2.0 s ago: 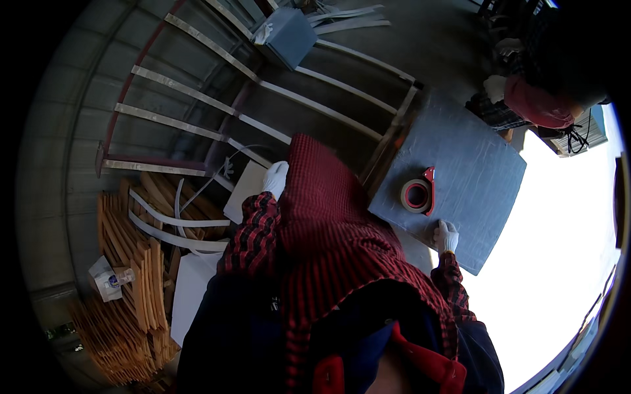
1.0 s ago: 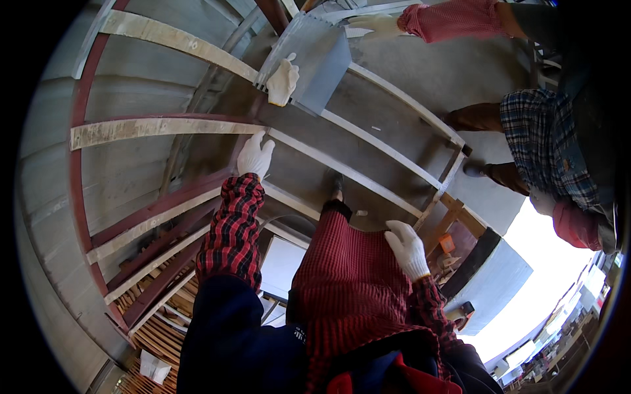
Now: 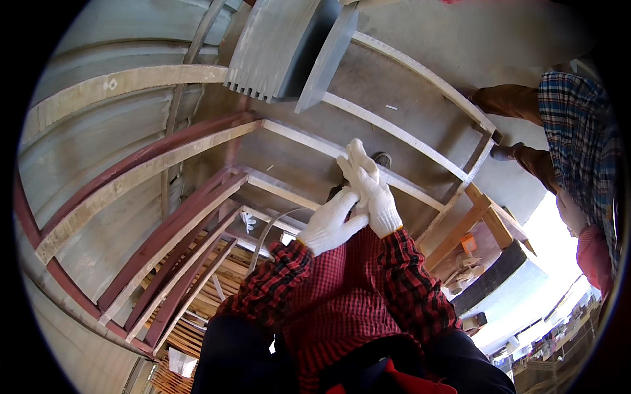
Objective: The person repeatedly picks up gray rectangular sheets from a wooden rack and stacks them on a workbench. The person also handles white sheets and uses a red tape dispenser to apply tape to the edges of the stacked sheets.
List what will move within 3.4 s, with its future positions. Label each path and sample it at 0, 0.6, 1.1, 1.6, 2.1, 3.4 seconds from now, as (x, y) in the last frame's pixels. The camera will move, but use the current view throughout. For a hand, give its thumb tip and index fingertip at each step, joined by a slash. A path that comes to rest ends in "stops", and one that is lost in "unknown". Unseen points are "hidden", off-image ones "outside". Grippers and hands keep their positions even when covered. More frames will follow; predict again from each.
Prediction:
loose white work glove: (356, 167) (343, 123) (361, 5) (337, 68) (299, 122) (375, 19)
left hand: (363, 216)/(361, 195) (305, 70)/(310, 40) (302, 60)/(305, 31) (300, 65)/(301, 35) (294, 55)/(302, 35) (290, 55)/(299, 32)
right hand: (365, 170)/(359, 147) (346, 138)/(349, 126) (327, 26)/(345, 12) (331, 74)/(334, 75) (301, 143)/(300, 137) (355, 25)/(361, 15)

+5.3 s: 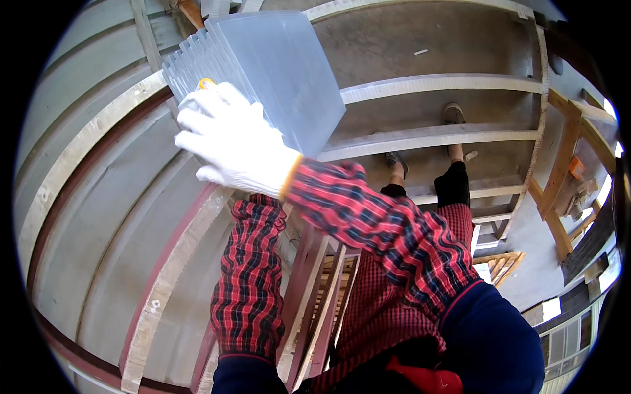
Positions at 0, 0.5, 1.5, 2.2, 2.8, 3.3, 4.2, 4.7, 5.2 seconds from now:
loose white work glove: (200, 93) (195, 111) (195, 111) (195, 111) (195, 111) (195, 111) (195, 111) (195, 111) hidden
gray square sheet: (288, 79) (293, 75) (355, 71) (404, 86) (475, 261) (518, 281) (563, 325) (574, 323) (581, 314)
left hand: (280, 129)/(262, 104) (276, 124)/(263, 98) (269, 124)/(258, 98) (301, 125)/(263, 96) (423, 295)/(434, 286) (444, 360)/(460, 344) (539, 367)/(560, 336) (567, 350)/(580, 321) (590, 311)/(594, 282)
right hand: (226, 139)/(209, 108) (289, 152)/(303, 97) (378, 121)/(374, 82) (433, 151)/(434, 131) (468, 343)/(487, 331) (539, 320)/(531, 289) (526, 362)/(531, 355) (543, 355)/(549, 349) (559, 337)/(563, 333)

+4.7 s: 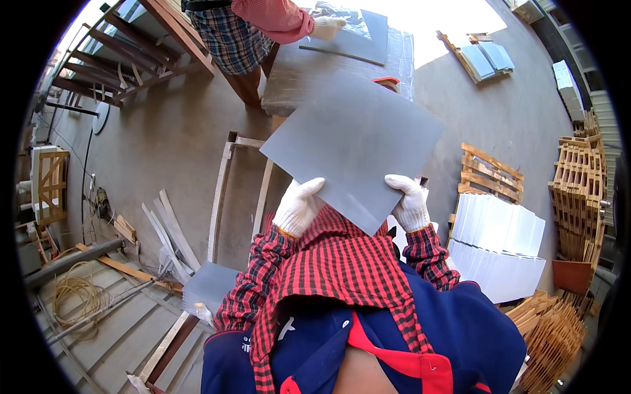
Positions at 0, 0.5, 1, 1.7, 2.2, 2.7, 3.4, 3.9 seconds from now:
gray square sheet: (353, 146) (407, 95) (425, 87) (424, 89) (421, 110) (406, 163) (459, 246) (481, 263)
left hand: (322, 177)/(321, 159) (324, 138)/(320, 135) (320, 149)/(315, 143) (324, 148)/(319, 144) (318, 118)/(315, 118) (345, 142)/(347, 139) (415, 234)/(420, 220) (449, 231)/(457, 219)
right hand: (392, 178)/(387, 171) (429, 126)/(425, 122) (443, 113)/(439, 109) (444, 114)/(439, 111) (449, 149)/(446, 144) (447, 191)/(441, 188) (457, 278)/(448, 260) (469, 295)/(463, 277)

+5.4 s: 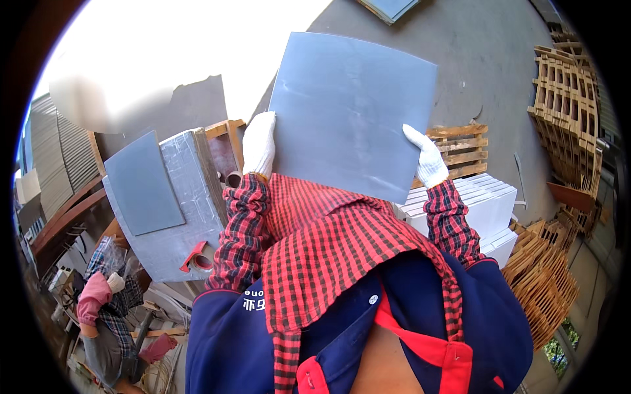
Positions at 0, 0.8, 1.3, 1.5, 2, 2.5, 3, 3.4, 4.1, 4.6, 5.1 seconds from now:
gray square sheet: (350, 113) (414, 15) outside outside (372, 2) (372, 2) hidden hidden hidden hidden hidden
left hand: (268, 117)/(274, 117) (303, 37)/(302, 44) (364, 59)/(365, 66) (363, 67)/(365, 75) (369, 59)/(370, 65) (336, 124)/(336, 124) (380, 247)/(379, 241) (353, 253)/(351, 246) (362, 289)/(362, 280) (327, 319)/(327, 308) (256, 359)/(256, 352)
right hand: (411, 126)/(396, 125) (432, 15)/(428, 20) outside (391, 1)/(388, 3) (406, 29)/(404, 33) (379, 43)/(374, 42) (293, 126)/(286, 125) (248, 229)/(246, 231) (223, 280)/(220, 281) (217, 281)/(218, 277) (207, 287)/(209, 282)

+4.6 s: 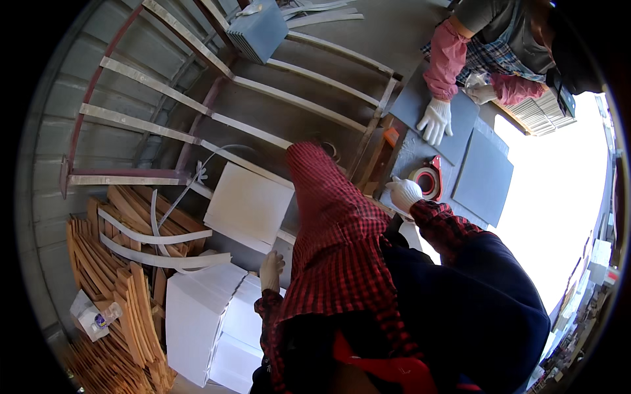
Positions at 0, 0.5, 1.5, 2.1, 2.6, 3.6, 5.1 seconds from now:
loose white work glove: (251, 9) (251, 9) (251, 9) (267, 12) (281, 10) (278, 41) (240, 26)
left hand: (273, 252)/(277, 250) (260, 120)/(265, 124) (226, 40)/(229, 43) (249, 10)/(253, 7) (268, 9)/(273, 4) (270, 9)/(273, 2) (272, 13)/(274, 4)
right hand: (393, 191)/(390, 189) (380, 150)/(379, 155) (263, 29)/(269, 17) (265, 23)/(265, 21) (276, 17)/(278, 19) (275, 44)/(278, 44) (253, 30)/(269, 30)

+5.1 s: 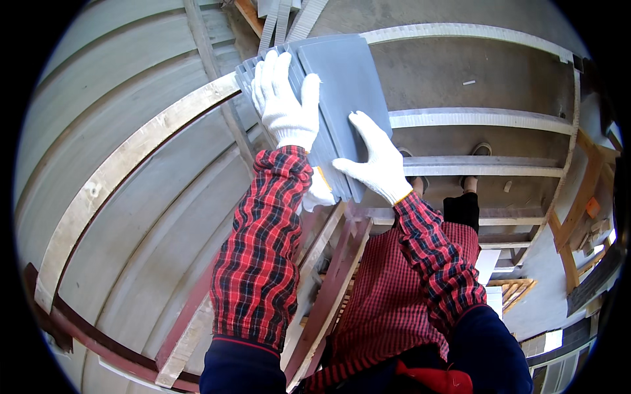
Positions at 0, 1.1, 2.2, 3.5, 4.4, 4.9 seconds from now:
gray square sheet: (347, 103) (485, 155) (519, 320) (579, 339) hidden hidden
left hand: (314, 79)/(287, 55) (314, 71)/(285, 48) (541, 284)/(537, 243) unknown
right hand: (340, 163)/(357, 117) (500, 202)/(494, 194) outside (556, 377)/(559, 367) unknown

